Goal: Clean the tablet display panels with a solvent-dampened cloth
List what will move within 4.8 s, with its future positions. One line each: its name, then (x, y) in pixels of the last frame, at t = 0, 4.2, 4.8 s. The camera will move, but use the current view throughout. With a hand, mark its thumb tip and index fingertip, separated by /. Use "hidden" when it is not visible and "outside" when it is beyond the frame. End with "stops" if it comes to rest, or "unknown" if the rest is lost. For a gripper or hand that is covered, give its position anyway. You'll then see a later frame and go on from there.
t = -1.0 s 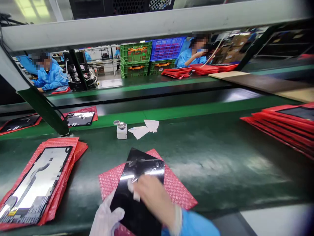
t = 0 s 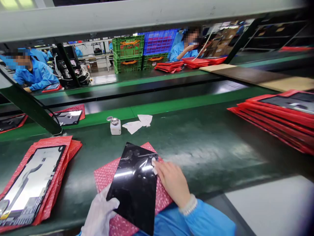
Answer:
small white cleaning cloth: (155, 165) (154, 174) (126, 191)
tablet display panel: (134, 186) (274, 100) (274, 100)
tablet display panel: (31, 184) (135, 173) (138, 177)
left hand: (117, 203)/(119, 180) (114, 167)/(109, 159) (117, 179)/(115, 169)
right hand: (150, 176)/(146, 171) (158, 171)/(152, 169) (130, 180)/(125, 179)

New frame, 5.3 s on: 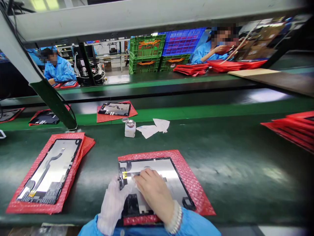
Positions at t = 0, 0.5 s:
small white cleaning cloth: (134, 179) (166, 163)
left hand: (128, 186)/(126, 178) (127, 183)/(122, 172)
right hand: (139, 177)/(139, 181) (165, 160)/(163, 162)

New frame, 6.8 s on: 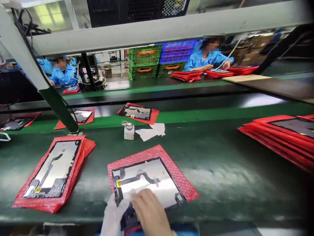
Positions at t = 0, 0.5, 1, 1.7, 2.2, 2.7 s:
small white cleaning cloth: (132, 195) (142, 176) (188, 156) (134, 195) (138, 160) (178, 166)
tablet display panel: (147, 189) (147, 190) (149, 180) (150, 185) (151, 188) (152, 187)
right hand: (143, 188)/(138, 187) (139, 178)/(137, 179) (194, 155)/(190, 155) (144, 185)/(140, 182) (140, 160)/(140, 162) (176, 170)/(173, 170)

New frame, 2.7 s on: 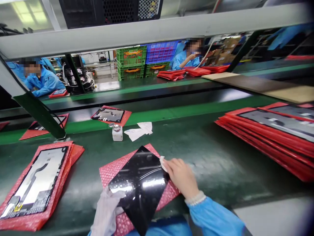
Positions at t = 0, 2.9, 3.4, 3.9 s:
small white cleaning cloth: (163, 163) (63, 150) (106, 158) (172, 171)
tablet display panel: (35, 182) (41, 182) (77, 189) (128, 198)
red bubble-wrap sleeve: (35, 185) (42, 186) (73, 169) (134, 189)
left hand: (122, 192)/(122, 183) (11, 211)/(5, 208) (59, 203)/(61, 192) (100, 182)/(103, 175)
right hand: (162, 167)/(160, 168) (63, 146)/(65, 150) unknown

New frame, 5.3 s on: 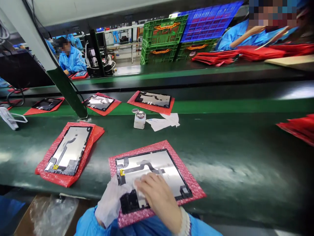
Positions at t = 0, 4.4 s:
small white cleaning cloth: (139, 188) (207, 159)
right hand: (142, 184)/(137, 182) (213, 156)/(205, 160)

